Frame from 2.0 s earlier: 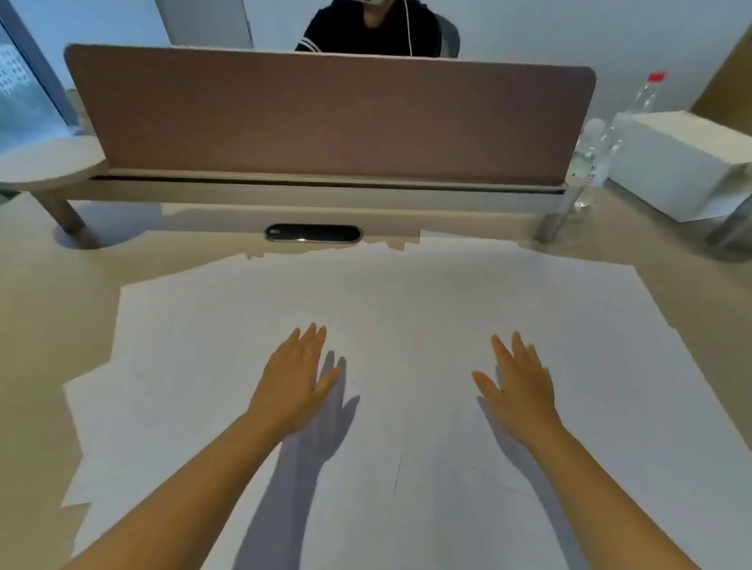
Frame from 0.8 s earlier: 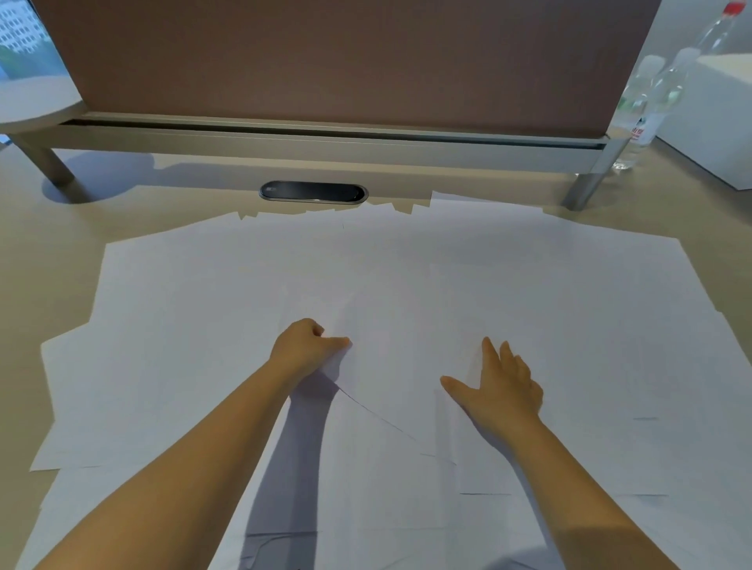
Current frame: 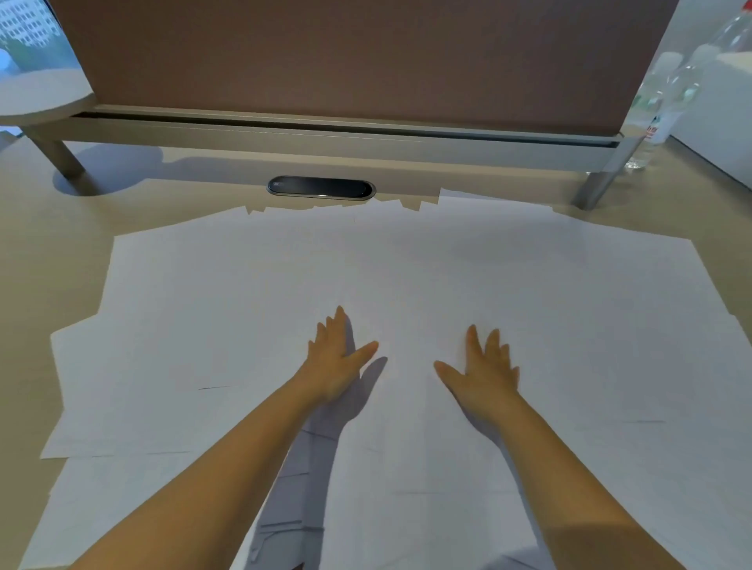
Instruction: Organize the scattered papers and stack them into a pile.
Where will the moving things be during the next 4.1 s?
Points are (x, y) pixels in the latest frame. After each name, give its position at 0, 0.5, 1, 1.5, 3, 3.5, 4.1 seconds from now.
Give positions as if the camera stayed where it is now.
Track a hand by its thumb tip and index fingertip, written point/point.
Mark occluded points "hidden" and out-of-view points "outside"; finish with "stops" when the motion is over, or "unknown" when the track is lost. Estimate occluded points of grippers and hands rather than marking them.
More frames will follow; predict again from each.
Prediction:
stack of white paper sheets: (411, 382) (432, 378) (390, 364) (379, 364) (358, 355) (316, 240) (287, 213)
left hand: (372, 338)/(339, 305) (370, 343)/(342, 338) (309, 343)/(265, 322) (316, 313)/(283, 286) (290, 350)/(290, 338) (220, 241)/(223, 227) (169, 163)/(154, 121)
right hand: (437, 356)/(473, 322) (485, 362)/(529, 342) (462, 341)/(494, 310) (435, 326)/(467, 296) (410, 358)/(411, 356) (389, 248)/(390, 229) (359, 158)/(374, 135)

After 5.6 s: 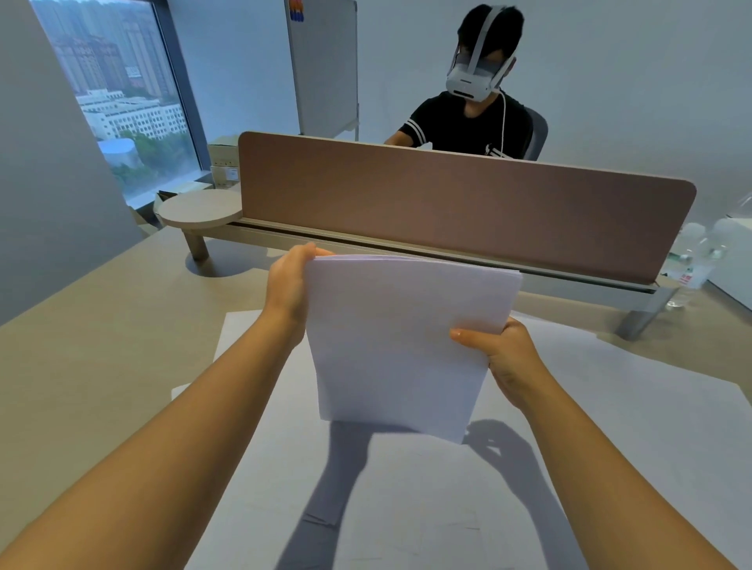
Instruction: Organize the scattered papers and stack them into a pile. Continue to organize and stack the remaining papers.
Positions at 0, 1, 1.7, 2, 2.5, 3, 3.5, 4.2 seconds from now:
stack of white paper sheets: (405, 344) (377, 340) (179, 368) (167, 370) (147, 361) stops
left hand: (311, 238)/(334, 258) (305, 348)/(305, 339) (89, 362)/(106, 354) (78, 365)/(92, 354) (188, 365)/(194, 355) (260, 392)/(231, 367) (256, 400)/(246, 393) (272, 381)/(260, 374)
right hand: (447, 328)/(455, 308) (435, 339)/(424, 335) (228, 363)/(216, 353) (216, 365)/(204, 359) (278, 354)/(287, 347) (339, 387)/(374, 359) (326, 390)/(363, 373) (335, 398)/(367, 378)

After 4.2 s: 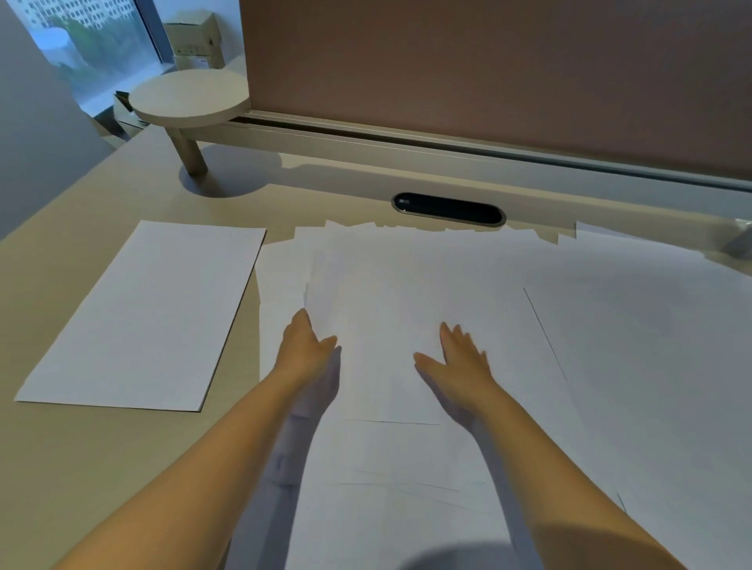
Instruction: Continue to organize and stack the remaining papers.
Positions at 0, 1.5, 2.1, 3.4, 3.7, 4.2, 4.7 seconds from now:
stack of white paper sheets: (382, 353) (353, 360) (523, 399) (544, 386) (535, 389) (500, 336) (536, 160)
left hand: (330, 331)/(310, 321) (274, 363)/(277, 345) (458, 360)/(426, 348) (478, 343)/(464, 342) (469, 373)/(454, 365) (430, 339)/(410, 324) (422, 233)/(404, 214)
right hand: (414, 349)/(443, 320) (415, 359)/(413, 352) (599, 372)/(621, 356) (608, 361)/(622, 344) (614, 379)/(640, 386) (561, 346)/(552, 323) (611, 233)/(601, 214)

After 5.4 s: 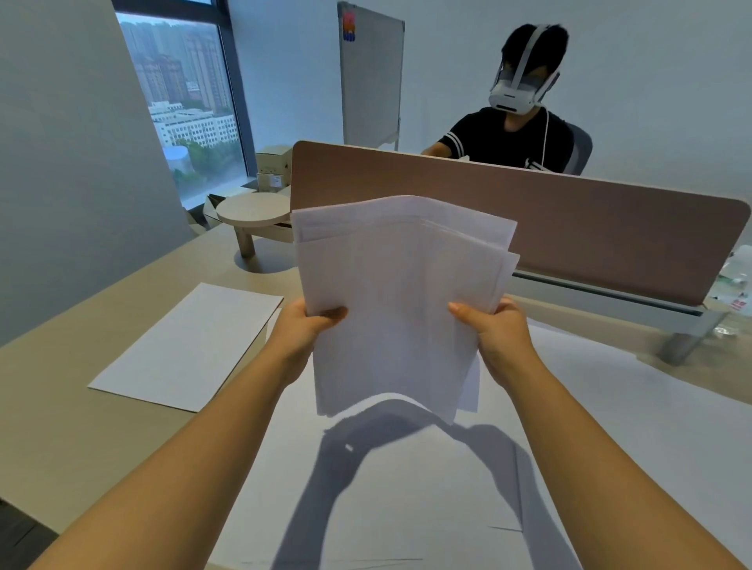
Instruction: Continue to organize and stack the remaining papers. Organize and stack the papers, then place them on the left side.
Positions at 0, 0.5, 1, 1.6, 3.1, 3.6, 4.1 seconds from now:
stack of white paper sheets: (402, 308) (401, 329) (394, 328) (393, 322) (385, 322) (242, 343) (203, 349)
left hand: (345, 309)/(343, 292) (360, 311)/(349, 288) (348, 309)/(342, 290) (348, 294)/(337, 271) (324, 347)/(324, 334) (175, 329)/(186, 319) (134, 341)/(142, 329)
right hand: (447, 300)/(458, 287) (447, 310)/(456, 294) (450, 307)/(456, 289) (459, 266)/(490, 205) (438, 339)/(434, 323) (299, 347)/(292, 339) (251, 347)/(242, 346)

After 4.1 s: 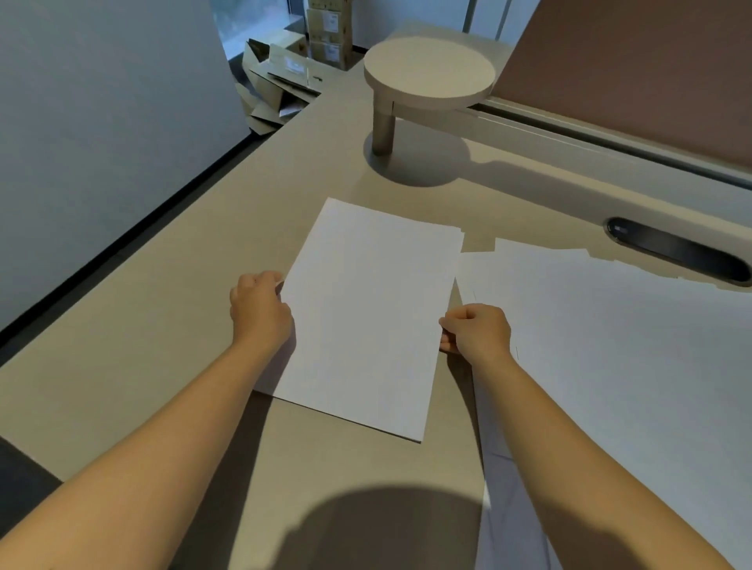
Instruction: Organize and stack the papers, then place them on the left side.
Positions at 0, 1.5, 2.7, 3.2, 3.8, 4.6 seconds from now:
stack of white paper sheets: (367, 315) (348, 304) stops
bunch of loose white paper sheets: hidden (644, 465) outside outside (733, 505) (722, 465)
left hand: (272, 299)/(274, 276) (595, 418)/(549, 366) outside/(686, 436) (750, 493)/(683, 417) (651, 426)/(577, 382) (575, 355)/(578, 384)
right hand: (444, 323)/(444, 327) (724, 431)/outside outside outside outside outside

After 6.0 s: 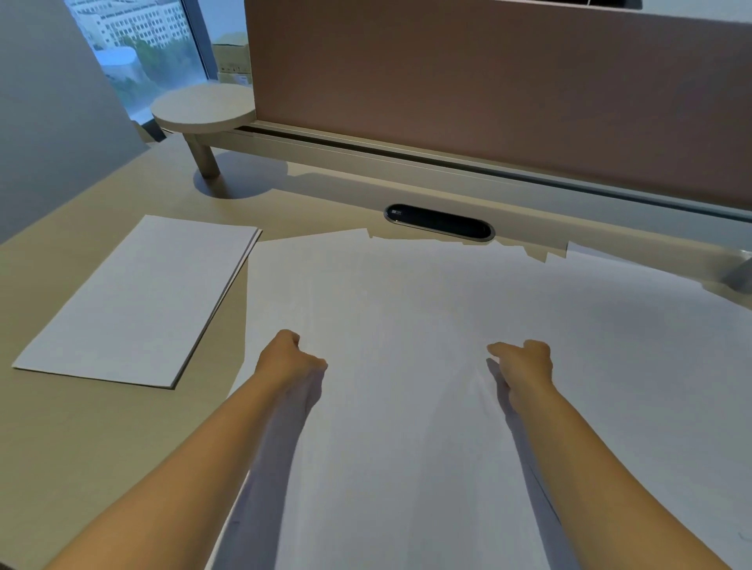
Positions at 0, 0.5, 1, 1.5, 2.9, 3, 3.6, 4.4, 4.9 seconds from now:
bunch of loose white paper sheets: (399, 400) (385, 377) (392, 377) (378, 368) (350, 388) (348, 389) (342, 323) (284, 239) (264, 178)
left hand: (321, 363)/(303, 343) (317, 335)/(314, 338) (334, 319)/(315, 311) (324, 319)/(306, 298) (286, 360)/(275, 345) (289, 359)/(284, 343) (257, 302)/(262, 292) (145, 205)/(153, 187) (91, 120)/(95, 90)
right hand: (483, 350)/(503, 352) (440, 357)/(436, 350) (475, 355)/(532, 346) (448, 335)/(486, 316) (401, 352)/(436, 330) (394, 354)/(425, 327) (394, 321)/(420, 296) (347, 245)/(354, 223) (335, 200)/(345, 176)

